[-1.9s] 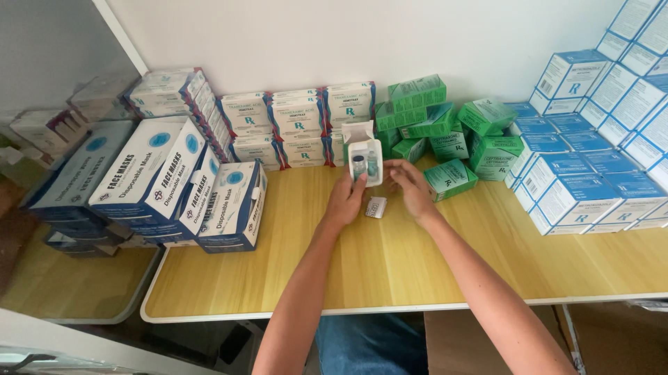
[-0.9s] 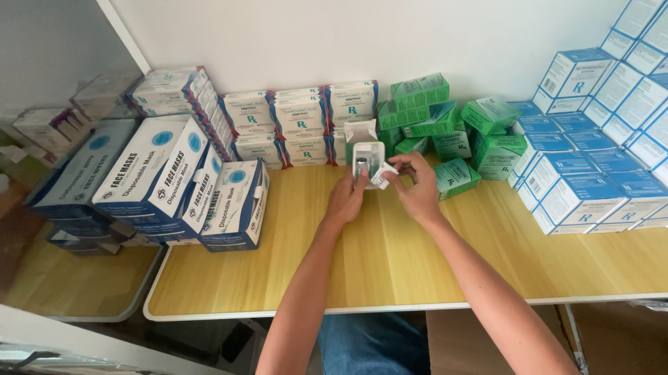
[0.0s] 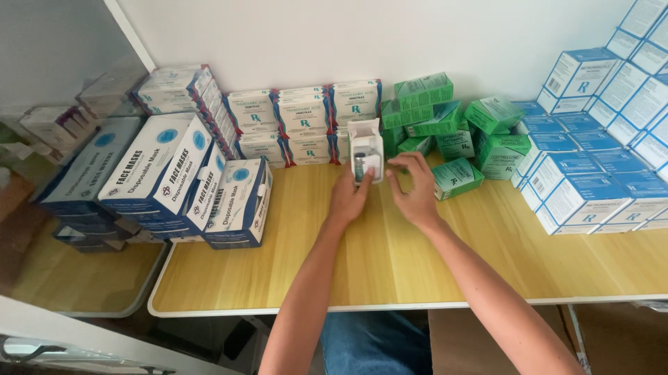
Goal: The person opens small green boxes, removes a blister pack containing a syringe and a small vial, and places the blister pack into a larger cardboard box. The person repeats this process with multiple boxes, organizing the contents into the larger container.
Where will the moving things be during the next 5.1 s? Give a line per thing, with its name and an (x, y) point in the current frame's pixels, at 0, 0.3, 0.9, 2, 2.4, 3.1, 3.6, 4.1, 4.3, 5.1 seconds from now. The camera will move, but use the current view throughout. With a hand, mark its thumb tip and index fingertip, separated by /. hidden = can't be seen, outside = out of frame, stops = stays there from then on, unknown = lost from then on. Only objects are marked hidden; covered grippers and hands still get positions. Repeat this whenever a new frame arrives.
small green medicine box: (363, 138) (363, 138) (374, 160) (371, 174) (376, 172) (371, 183) (374, 185) (377, 185) (378, 185) (381, 181)
white blister tray with vials: (366, 160) (331, 154) (363, 156) (367, 153) (373, 159) (374, 156) (372, 156) (372, 160) (373, 160) hidden
folded white paper leaflet: (372, 166) (337, 157) (369, 160) hidden hidden hidden hidden hidden hidden hidden
left hand: (374, 171)/(366, 163) (343, 161)/(340, 155) (370, 162)/(358, 151) (365, 160)/(353, 144) (368, 168)/(359, 147) (377, 167)/(364, 150) (362, 161)/(358, 148) (361, 164)/(359, 149) (359, 163)/(361, 152) (359, 164)/(368, 160)
right hand: (388, 172)/(389, 163) (375, 174)/(383, 136) (377, 166)/(379, 143) (371, 173)/(380, 148) (376, 174)/(386, 151) (383, 159)/(385, 140) (378, 160)/(388, 141) (378, 166)/(389, 143) (381, 164)/(390, 145) (387, 163)/(389, 157)

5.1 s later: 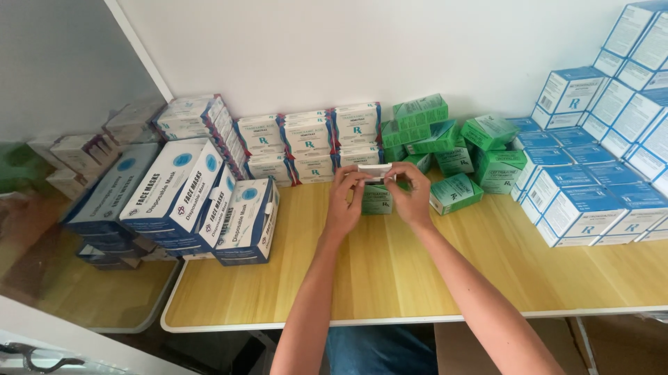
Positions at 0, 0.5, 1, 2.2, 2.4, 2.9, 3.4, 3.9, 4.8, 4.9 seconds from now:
small green medicine box: (377, 196) (378, 196) (378, 197) (381, 196) (381, 196) (381, 196) (402, 188) (666, 320) outside outside
left hand: (361, 182)/(369, 177) (362, 182)/(370, 179) (361, 180)/(347, 158) (371, 184)/(372, 179) (369, 183)/(370, 178) (379, 193)/(372, 181) (391, 205)/(379, 182) (628, 337)/(663, 307) outside outside
right hand: (388, 180)/(389, 174) (395, 178)/(389, 172) (387, 179)/(393, 162) (392, 173)/(386, 172) (390, 173)/(385, 173) (392, 176)/(389, 176) (396, 197)/(413, 168) (660, 344)/(653, 300) outside outside

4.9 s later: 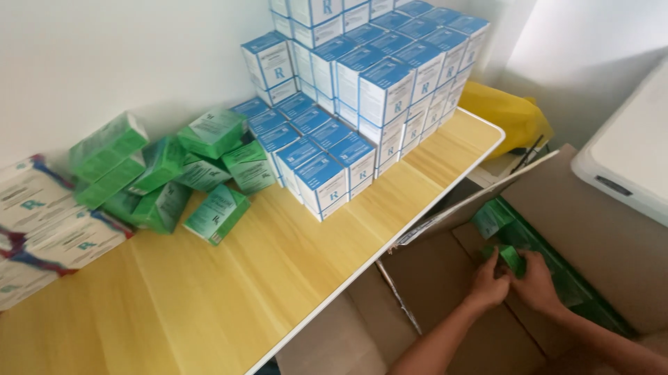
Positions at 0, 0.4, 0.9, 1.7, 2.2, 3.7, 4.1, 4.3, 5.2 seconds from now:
small green medicine box: (511, 260) (510, 253) (513, 245) (513, 245) (513, 245) hidden hidden hidden hidden
small green medicine box: (217, 215) (217, 215) (217, 215) (217, 215) (217, 215) (190, 234) (148, 217) (148, 213) (140, 231)
left hand: (508, 275)/(495, 246) (509, 275)/(505, 259) (513, 267)/(505, 257) (508, 266)/(508, 266) (543, 325)/(538, 315) (183, 269)/(146, 222) (154, 258)/(107, 221) (155, 251)/(91, 222) (122, 234)/(122, 218)
right hand: (504, 269)/(515, 252) (507, 263)/(521, 248) (508, 262)/(515, 260) (506, 274)/(497, 264) (480, 286)/(504, 287) (195, 200)/(201, 182) (181, 204)/(193, 188) (164, 219)/(167, 196) (151, 260)/(114, 228)

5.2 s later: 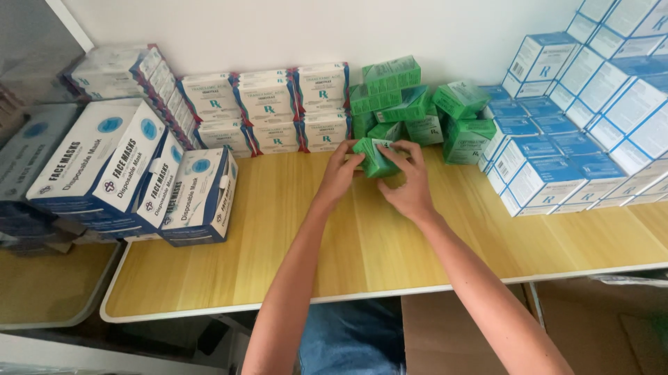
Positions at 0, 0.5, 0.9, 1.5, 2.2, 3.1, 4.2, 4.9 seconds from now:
small green medicine box: (377, 157) (380, 159) (381, 161) (382, 169) (387, 162) (383, 166) (393, 158) (401, 155)
white blister tray with vials: hidden hidden hidden hidden hidden (372, 165) hidden (357, 149)
left hand: (362, 153)/(363, 142) (366, 159)/(366, 147) (365, 164)/(362, 147) (367, 178)/(371, 145) (368, 162)/(371, 142) (353, 146)/(361, 136) (367, 164)/(369, 161) (339, 145)/(337, 147)
right hand: (380, 180)/(380, 145) (384, 186)/(379, 155) (387, 187)/(374, 161) (388, 187)/(379, 152) (384, 182)/(389, 145) (379, 185)/(389, 147) (394, 178)/(392, 136) (398, 174)/(404, 134)

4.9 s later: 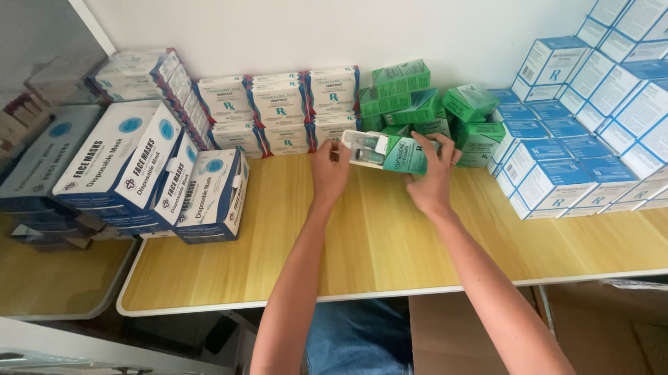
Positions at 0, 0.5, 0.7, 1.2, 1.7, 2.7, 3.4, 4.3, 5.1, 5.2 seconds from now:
small green medicine box: (409, 155) (411, 146) (417, 147) (412, 149) (416, 157) (412, 171) (436, 173) stops
white blister tray with vials: (365, 149) (347, 163) (365, 183) (372, 191) (372, 191) (359, 161) (387, 150) stops
folded white paper leaflet: hidden hidden hidden (382, 161) (357, 163) hidden (335, 178) stops
left hand: (347, 145)/(345, 146) (324, 143)/(328, 146) (354, 161)/(352, 159) (382, 162)/(377, 158) (351, 157)/(354, 154) (347, 142)/(346, 143) (385, 167)/(379, 151) (385, 163)/(380, 151) (381, 161)/(382, 145) (381, 162)/(381, 146)
right hand: (405, 174)/(412, 134) (410, 168)/(429, 130) (415, 165)/(432, 129) (424, 169)/(408, 138) (420, 177)/(425, 137) (409, 178)/(422, 145) (392, 162)/(394, 155) (390, 163)/(388, 151) stops

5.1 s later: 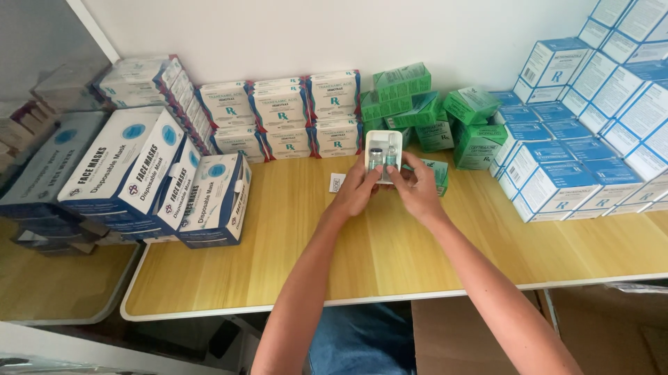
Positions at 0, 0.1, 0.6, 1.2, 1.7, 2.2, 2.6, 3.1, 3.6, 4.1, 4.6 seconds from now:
small green medicine box: (436, 176) (436, 176) (436, 176) (436, 176) (436, 176) (436, 176) (436, 176) (436, 176) (414, 178) (402, 179) (403, 179)
white blister tray with vials: (383, 156) (383, 158) (389, 157) (383, 163) (388, 160) (378, 164) (382, 163) (386, 159) (354, 144) (364, 149) (362, 150)
folded white paper leaflet: (337, 182) (337, 182) (342, 185) (347, 188) (358, 174) (372, 168) (379, 172) (390, 165) (361, 148) (374, 153) (370, 153)
left hand: (381, 165)/(382, 150) (381, 167)/(381, 150) (379, 175)/(374, 154) (353, 184)/(350, 168) (363, 165)/(359, 151) (367, 155)/(362, 150) (385, 168)/(377, 164) (388, 172)/(378, 161) (364, 154)/(359, 145) (374, 161)/(368, 143) (369, 158)/(366, 142)
right hand: (389, 167)/(388, 156) (389, 168)/(389, 157) (393, 167)/(394, 155) (389, 170)/(393, 157) (393, 168)/(398, 156) (382, 177)/(389, 158) (382, 178)/(384, 162) (393, 170)/(393, 151) (401, 188)/(402, 155) (386, 193)/(387, 165) (386, 190)/(393, 159)

